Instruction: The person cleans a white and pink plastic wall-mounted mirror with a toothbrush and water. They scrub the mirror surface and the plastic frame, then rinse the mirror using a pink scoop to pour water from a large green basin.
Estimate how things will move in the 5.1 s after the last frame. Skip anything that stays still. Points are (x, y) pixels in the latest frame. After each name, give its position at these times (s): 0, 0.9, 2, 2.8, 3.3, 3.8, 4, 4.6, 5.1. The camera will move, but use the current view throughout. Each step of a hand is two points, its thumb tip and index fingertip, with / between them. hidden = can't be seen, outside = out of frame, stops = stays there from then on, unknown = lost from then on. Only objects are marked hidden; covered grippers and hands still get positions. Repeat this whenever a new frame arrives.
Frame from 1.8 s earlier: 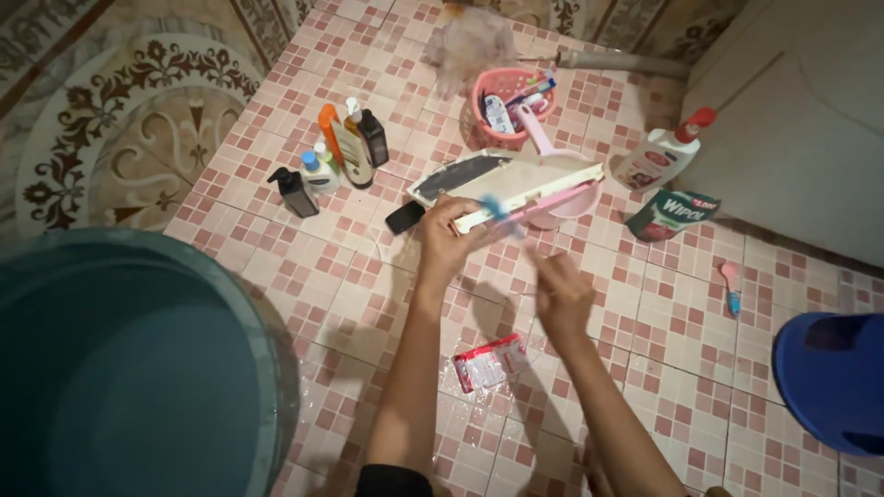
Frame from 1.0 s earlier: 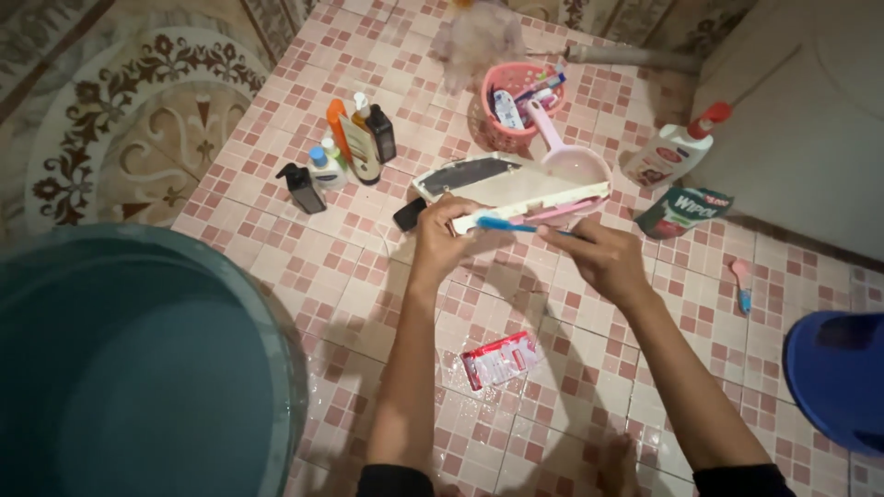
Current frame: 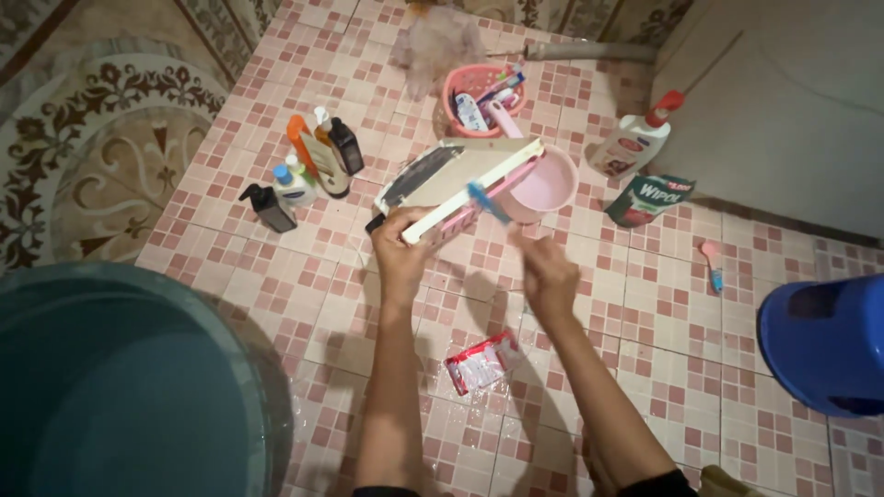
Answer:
white and pink plastic mirror with shelves: (460, 186) (466, 192) (417, 226) (419, 206) (414, 204) (411, 200) (413, 201) (409, 200) (396, 216)
blue toothbrush: (500, 215) (529, 197) (418, 256) (406, 245) (403, 266) (402, 265) (395, 271) (425, 228) (410, 234)
left hand: (436, 228)/(438, 213) (438, 233)/(435, 223) (384, 221)/(346, 199) (382, 264)/(364, 238) (392, 256)/(380, 239) (393, 251)/(379, 233) (394, 251)/(381, 233) (391, 259)/(377, 240) (374, 275)/(358, 255)
right hand: (531, 254)/(518, 229) (553, 243)/(549, 219) (453, 286)/(439, 261) (462, 271)/(433, 248) (454, 290)/(430, 272) (444, 303)/(414, 280) (441, 305)/(409, 279) (453, 272)/(434, 250) (444, 270)/(423, 248)

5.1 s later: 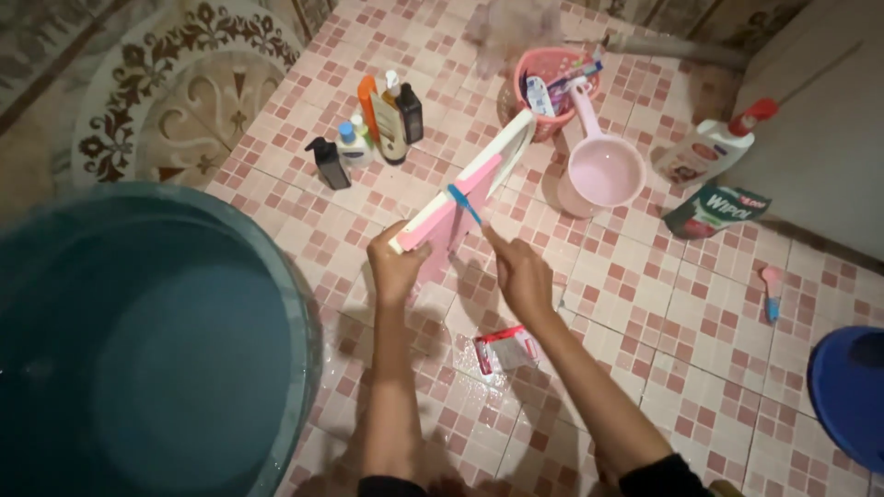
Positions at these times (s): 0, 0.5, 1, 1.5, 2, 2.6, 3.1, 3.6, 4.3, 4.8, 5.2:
white and pink plastic mirror with shelves: (463, 193) (481, 188) (485, 188) (470, 210) (474, 228) (491, 238) (478, 239) (484, 221) stops
blue toothbrush: (474, 214) (469, 210) (487, 207) (490, 227) (591, 227) (584, 190) (489, 237) (444, 289) (432, 290) (491, 241) (458, 279)
left hand: (430, 247)/(418, 225) (434, 233)/(427, 218) (425, 236)/(424, 220) (456, 228)/(445, 216) (444, 235)/(435, 230) (501, 309)/(482, 253) (420, 263)/(417, 253) (430, 267)/(422, 251) (431, 271)/(424, 249) (428, 272)/(422, 248) (431, 266)/(429, 240)
right hand: (500, 256)/(484, 231) (503, 254)/(480, 229) (513, 251)/(498, 224) (514, 260)/(494, 235) (566, 239)/(563, 245) (517, 225)/(544, 212) (518, 258)/(504, 233) (486, 311)/(458, 288) (473, 322)/(447, 299) (522, 267)/(505, 254) (508, 301)/(481, 279)

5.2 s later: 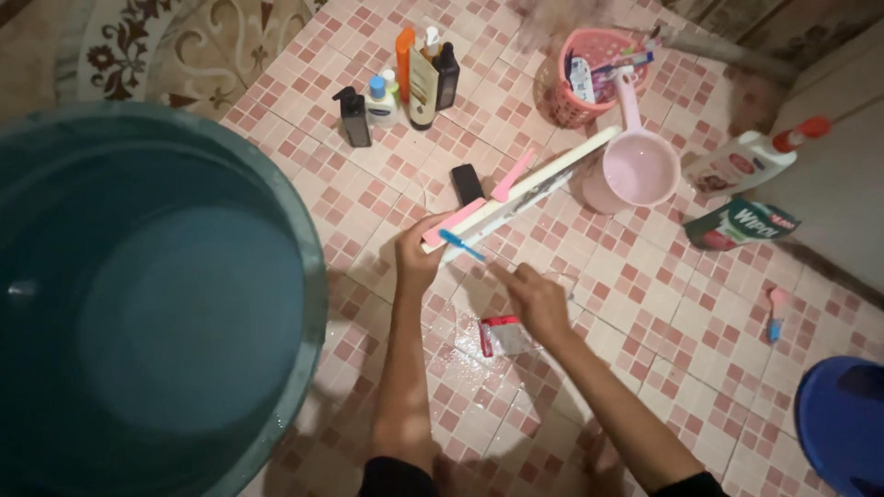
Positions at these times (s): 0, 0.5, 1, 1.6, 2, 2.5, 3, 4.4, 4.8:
white and pink plastic mirror with shelves: (515, 195) (530, 193) (529, 189) (533, 191) (525, 186) (535, 187) (519, 187) (492, 228) (479, 236)
blue toothbrush: (472, 251) (523, 219) (535, 220) (609, 166) (586, 175) (520, 235) (524, 230) (495, 282) (452, 275)
left hand: (449, 236)/(450, 209) (500, 217)/(506, 197) (494, 219)/(497, 194) (493, 223)/(489, 204) (488, 223)/(484, 200) (460, 232)/(478, 199) (434, 232)/(457, 202) (444, 262)/(396, 234) (394, 265)/(380, 243)
right hand: (521, 279)/(497, 254) (562, 254)/(549, 229) (563, 252)/(549, 224) (613, 210)/(609, 198) (592, 218)/(588, 193) (538, 274)/(521, 249) (547, 270)/(539, 256) (517, 318)/(507, 293) (468, 314)/(462, 286)

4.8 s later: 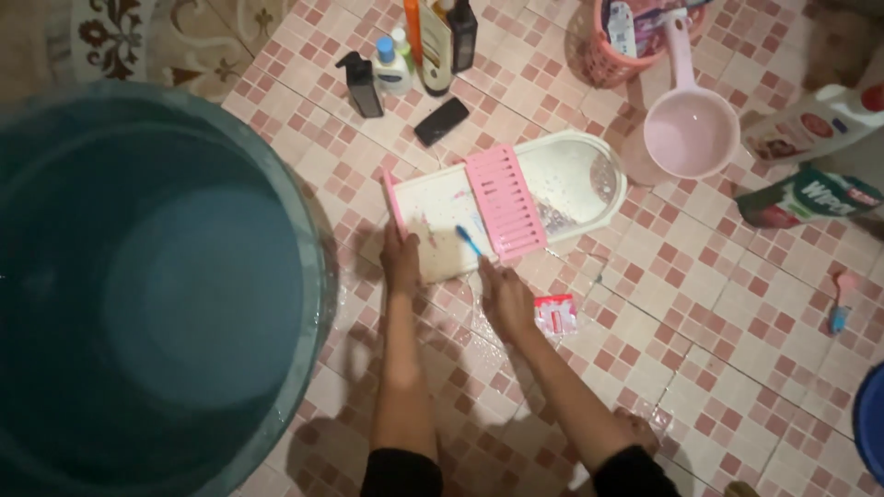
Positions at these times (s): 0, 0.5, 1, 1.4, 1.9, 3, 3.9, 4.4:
white and pink plastic mirror with shelves: (504, 207) (516, 193) (507, 195) (507, 189) (507, 189) (514, 202) (509, 203) (514, 198)
blue toothbrush: (475, 248) (423, 208) (454, 160) (440, 223) (479, 244) (423, 230) (512, 195) (554, 198)
left hand: (413, 238)/(399, 215) (426, 245)/(411, 205) (421, 240)/(406, 199) (422, 233)/(405, 197) (423, 230)/(408, 195) (424, 231)/(411, 198) (510, 259)/(496, 222) (508, 253)/(495, 215)
right hand: (491, 289)/(485, 260) (447, 237)/(435, 216) (475, 174)/(469, 170) (475, 257)/(455, 232) (490, 288)/(491, 259) (440, 259)/(431, 241) (528, 229)/(518, 206) (547, 220)/(558, 219)

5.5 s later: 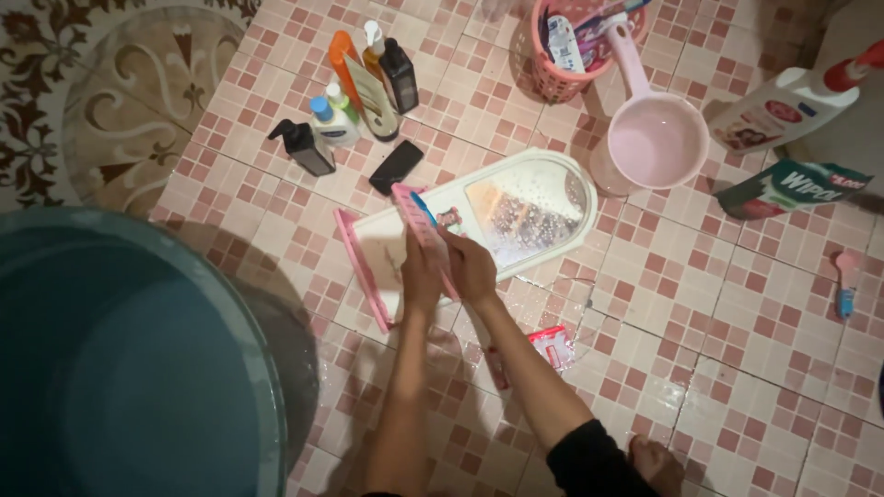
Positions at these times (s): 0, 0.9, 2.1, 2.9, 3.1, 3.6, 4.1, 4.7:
white and pink plastic mirror with shelves: (470, 232) (466, 233) (464, 240) (519, 253) (519, 253) (525, 230) (532, 239) (509, 233)
blue toothbrush: (430, 217) (469, 306) (498, 229) (651, 320) stops
pink water scoop: (655, 141) (655, 141) (655, 141) (690, 173) (702, 175) (605, 170) (510, 179) (650, 115)
left hand: (428, 241)/(414, 221) (433, 236)/(418, 216) (458, 260)/(432, 233) (545, 236)/(541, 214) (587, 242)/(586, 222) (508, 208)/(496, 182) (436, 244)/(409, 219) (555, 199)/(549, 176)
right hand: (450, 242)/(441, 227) (494, 338)/(482, 320) (520, 262)/(508, 242) (661, 132)/(643, 119) (682, 137)/(684, 130) (647, 153)/(623, 115) (547, 200)/(510, 127) (679, 186)/(637, 119)

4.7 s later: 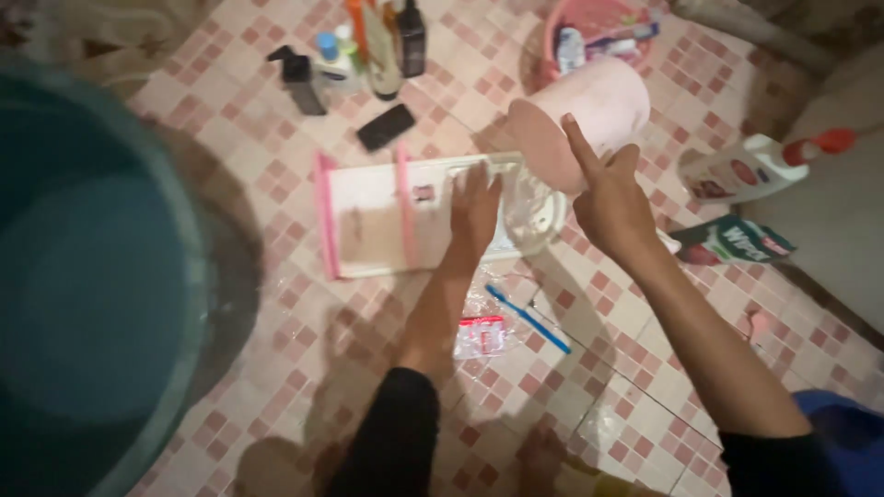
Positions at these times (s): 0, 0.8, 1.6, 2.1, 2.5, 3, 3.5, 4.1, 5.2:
white and pink plastic mirror with shelves: (439, 215) (434, 226) (436, 226) (476, 104) (457, 192) (447, 189) (427, 193) (469, 204) (488, 197)
pink water scoop: (580, 121) (611, 91) (621, 190) (786, 11) (209, 72) (122, 346) (197, 17) (601, 32) (613, 248)
left hand: (495, 198)/(495, 174) (493, 173)/(490, 164) (489, 171)/(480, 163) (418, 33)/(415, 26) (380, 155)/(364, 136) (396, 189)/(379, 173) (376, 87)/(350, 45) (536, 92)/(495, 13) (437, 195)/(434, 179)
right hand: (595, 205)/(572, 126) (585, 187)/(605, 162) (556, 231)/(580, 221) (682, 90)/(718, 72) (346, 204)/(339, 177) (176, 338)/(199, 328) (418, 99)/(432, 127) (714, 76)/(717, 85) (601, 290)/(588, 286)

